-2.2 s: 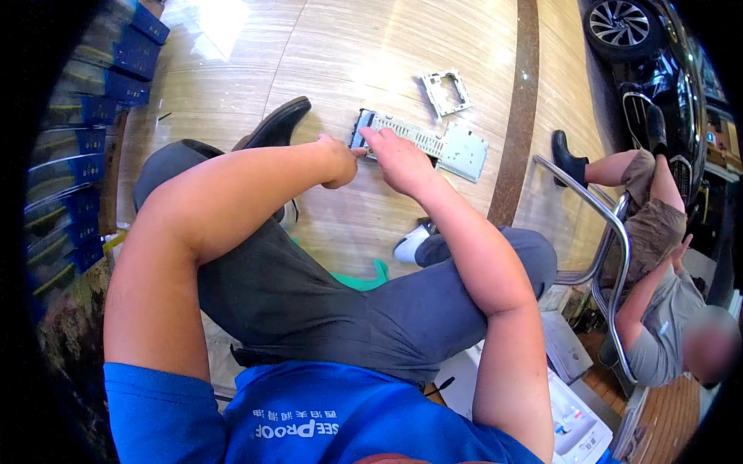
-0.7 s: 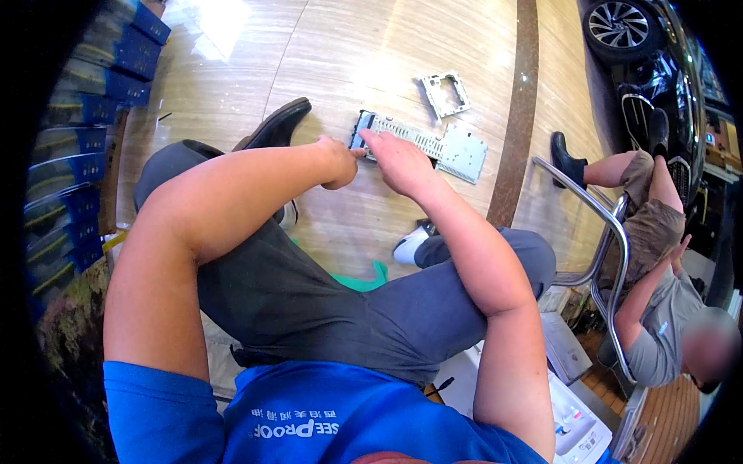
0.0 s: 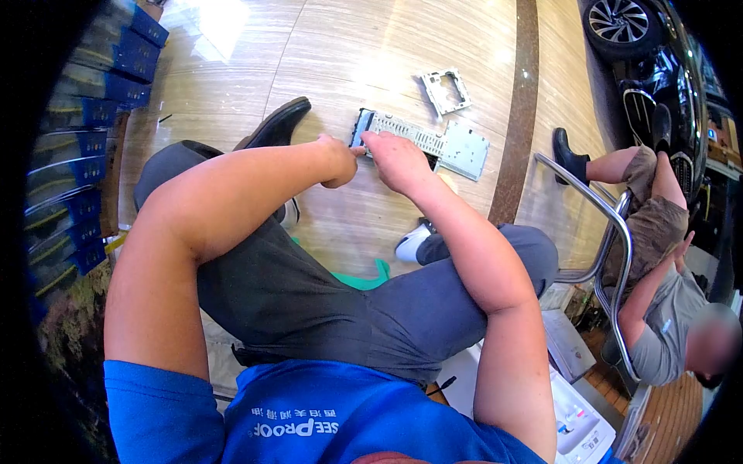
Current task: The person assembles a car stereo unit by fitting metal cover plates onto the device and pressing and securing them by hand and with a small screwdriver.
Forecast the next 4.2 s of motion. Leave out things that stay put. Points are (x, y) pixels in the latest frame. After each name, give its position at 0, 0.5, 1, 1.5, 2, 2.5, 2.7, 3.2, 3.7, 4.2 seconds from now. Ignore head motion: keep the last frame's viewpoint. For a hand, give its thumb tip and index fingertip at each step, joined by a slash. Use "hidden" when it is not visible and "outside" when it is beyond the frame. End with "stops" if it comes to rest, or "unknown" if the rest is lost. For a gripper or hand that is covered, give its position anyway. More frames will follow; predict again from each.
silver car stereo unit: (401, 132) (403, 135) (406, 135) (407, 136) (414, 140) (416, 147) (410, 145) (407, 144) (400, 140) (401, 141)
right hand: (380, 156)/(368, 142) (371, 155)/(369, 150) (368, 152)/(364, 146) (370, 153)/(367, 147) (369, 156)/(368, 149) (432, 129)/(430, 116) (441, 142)/(437, 130) (433, 157)/(421, 146) (405, 155)/(399, 140) (432, 141)/(425, 131)

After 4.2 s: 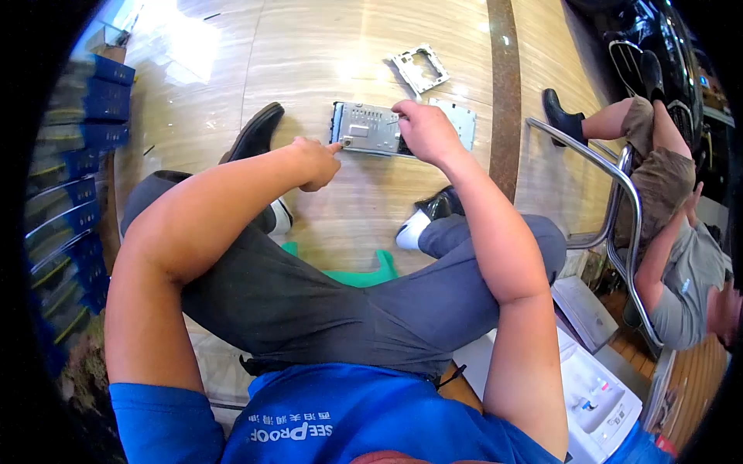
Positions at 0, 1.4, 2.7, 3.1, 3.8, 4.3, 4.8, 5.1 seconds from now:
small green-handled screwdriver: hidden hidden hidden hidden (493, 106) (566, 97) (524, 93) (489, 85)
left hand: (317, 185)/(327, 168) (323, 187)/(325, 170) (322, 185)/(320, 169) (325, 184)/(320, 169) (452, 113)/(441, 106) (417, 49)/(395, 53) (473, 71)/(466, 61) (485, 55)/(475, 62)
right hand: (402, 123)/(395, 114) (614, 455)/outside outside (672, 301)/(678, 292) (482, 116)/(477, 100) (579, 114)/(574, 104) (540, 121)/(540, 101) (482, 106)/(482, 84)

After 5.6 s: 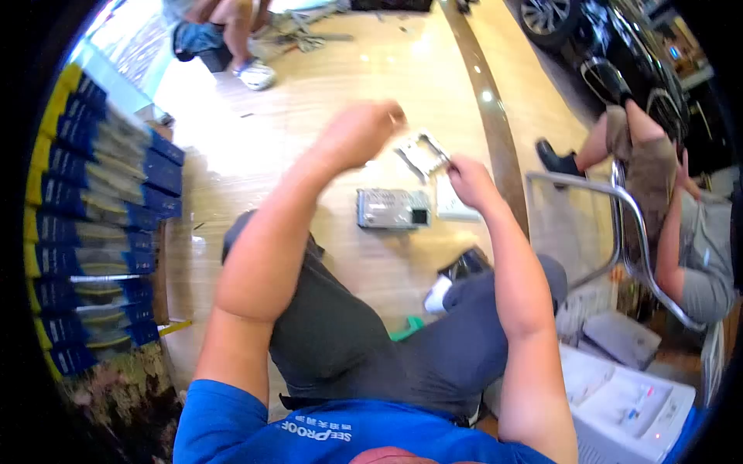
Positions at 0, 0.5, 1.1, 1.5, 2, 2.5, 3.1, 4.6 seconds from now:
small green-handled screwdriver: hidden hidden hidden hidden hidden hidden (428, 101) (403, 132)
left hand: (396, 131)/(396, 122) (377, 190)/(374, 170) (352, 184)/(349, 165) (363, 182)/(368, 163) (359, 182)/(362, 165) (352, 180)/(353, 162) (379, 139)/(384, 138) (393, 141)/(399, 153)
right hand: (451, 171)/(449, 168) (467, 223)/(468, 224) (455, 216)/(457, 217) (456, 212)/(457, 215) (454, 205)/(455, 207) (456, 207)/(458, 207) (418, 113)/(419, 113) (402, 148)/(399, 142)

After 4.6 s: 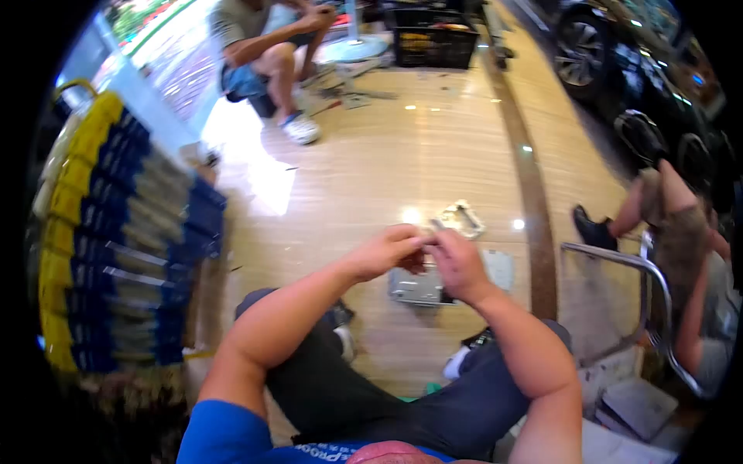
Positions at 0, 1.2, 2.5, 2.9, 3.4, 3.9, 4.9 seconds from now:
small green-handled screwdriver: (432, 230) (403, 260) hidden (388, 262) hidden hidden (389, 260)
left hand: (421, 238)/(427, 247) (372, 329)/(384, 323) (372, 323)/(387, 312) (372, 323)/(386, 314) (374, 323)/(391, 313) (377, 321)/(384, 313) (374, 327)/(390, 312)
right hand: (429, 248)/(427, 242) (406, 271)/(410, 270) (401, 270)/(400, 266) (403, 271)/(400, 265) (403, 271)/(402, 265) (408, 264)/(407, 261) (400, 268)/(402, 265)

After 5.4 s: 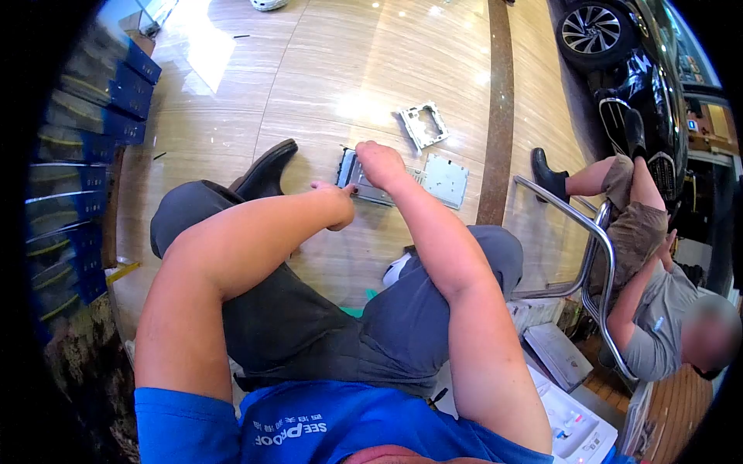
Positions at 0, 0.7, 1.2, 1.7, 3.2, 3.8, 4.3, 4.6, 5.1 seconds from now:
small green-handled screwdriver: (349, 148) (364, 139) (373, 143) (382, 146) hidden hidden hidden hidden hidden
left hand: (323, 224)/(340, 213) (322, 225)/(338, 214) (321, 223)/(338, 214) (324, 221)/(338, 210) (341, 207)/(346, 192) stops
right hand: (365, 158)/(363, 155) (359, 159)/(372, 151) (359, 158)/(382, 160) (383, 161)/(389, 153) (391, 166)/(385, 164) (385, 164)/(378, 162) stops

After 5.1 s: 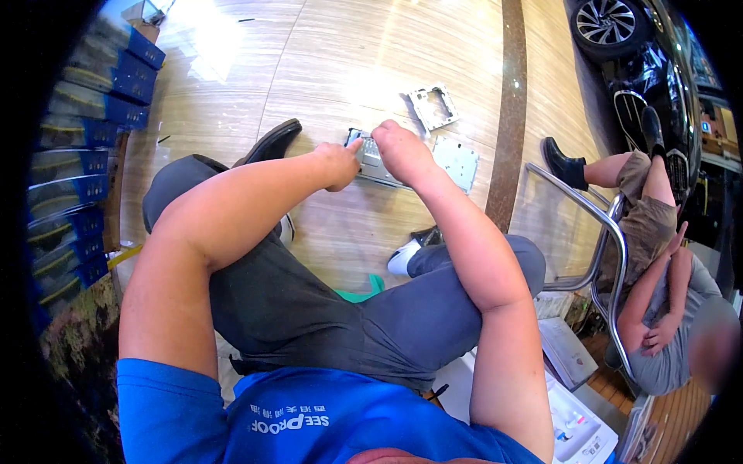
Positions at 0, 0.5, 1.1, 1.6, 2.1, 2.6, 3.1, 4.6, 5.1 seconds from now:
right hand: (384, 145)/(378, 143) (376, 142)/(373, 140) (378, 140)/(375, 138) (378, 143)/(376, 138) (378, 144)/(374, 140) (376, 143)/(372, 138) (376, 143)/(368, 136) (362, 146)/(368, 138) (360, 146)/(364, 138)

